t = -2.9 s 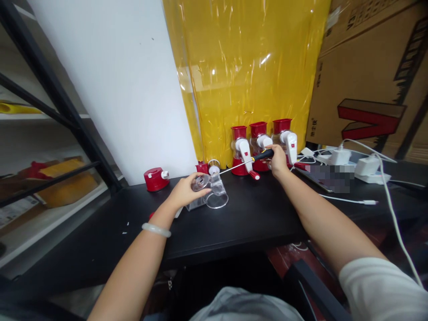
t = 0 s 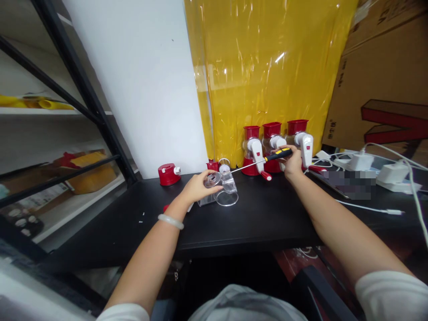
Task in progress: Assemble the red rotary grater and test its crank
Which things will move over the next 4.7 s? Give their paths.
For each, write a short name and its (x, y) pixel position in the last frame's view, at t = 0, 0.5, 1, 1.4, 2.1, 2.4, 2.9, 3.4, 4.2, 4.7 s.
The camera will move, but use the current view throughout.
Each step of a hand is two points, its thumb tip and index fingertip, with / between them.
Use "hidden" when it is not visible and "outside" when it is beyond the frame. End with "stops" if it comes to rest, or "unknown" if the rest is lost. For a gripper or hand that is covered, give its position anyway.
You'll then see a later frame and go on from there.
black and yellow screwdriver: (267, 160) (266, 159) (267, 158) (266, 158) (267, 158) (267, 158) (268, 159) (267, 159) (271, 154) (245, 170)
clear plastic grater housing: (222, 185) (222, 186) (222, 185) (222, 186) (222, 186) (222, 186) (222, 185) (222, 186) (199, 161) (199, 161)
left hand: (221, 189)/(217, 175) (221, 189)/(217, 175) (222, 189)/(217, 175) (221, 188)/(217, 175) (221, 188)/(217, 175) (221, 188)/(217, 175) (222, 188)/(217, 175) (221, 188)/(217, 175) (194, 161)/(186, 158) (195, 162)/(185, 159)
right hand: (293, 145)/(283, 148) (284, 148)/(281, 148) (290, 145)/(282, 146) (284, 149)/(282, 148) unknown

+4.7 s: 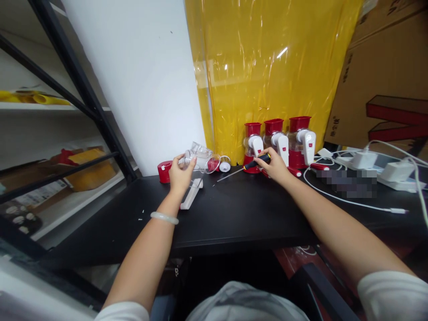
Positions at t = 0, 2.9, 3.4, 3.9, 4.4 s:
black and yellow screwdriver: (246, 167) hidden hidden hidden (257, 157)
clear plastic grater housing: (199, 158) (220, 182) stops
left hand: (194, 159)/(185, 155) (215, 172)/(214, 170) (213, 172)/(214, 170) (211, 171)/(210, 172) (208, 173)/(208, 173)

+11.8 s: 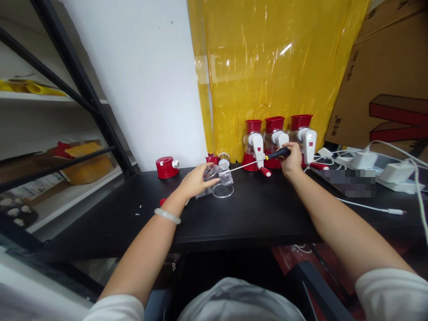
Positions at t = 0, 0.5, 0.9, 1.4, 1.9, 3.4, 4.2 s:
clear plastic grater housing: (220, 179) (219, 179) (219, 178) (219, 178) (219, 178) (220, 171) (220, 170)
left hand: (218, 181)/(214, 165) (217, 180)/(213, 165) (218, 180)/(213, 165) (218, 180)/(213, 165) (218, 180)/(213, 165) (218, 172)/(215, 156) (219, 171)/(216, 156)
right hand: (289, 145)/(286, 147) (291, 142)/(280, 147) stops

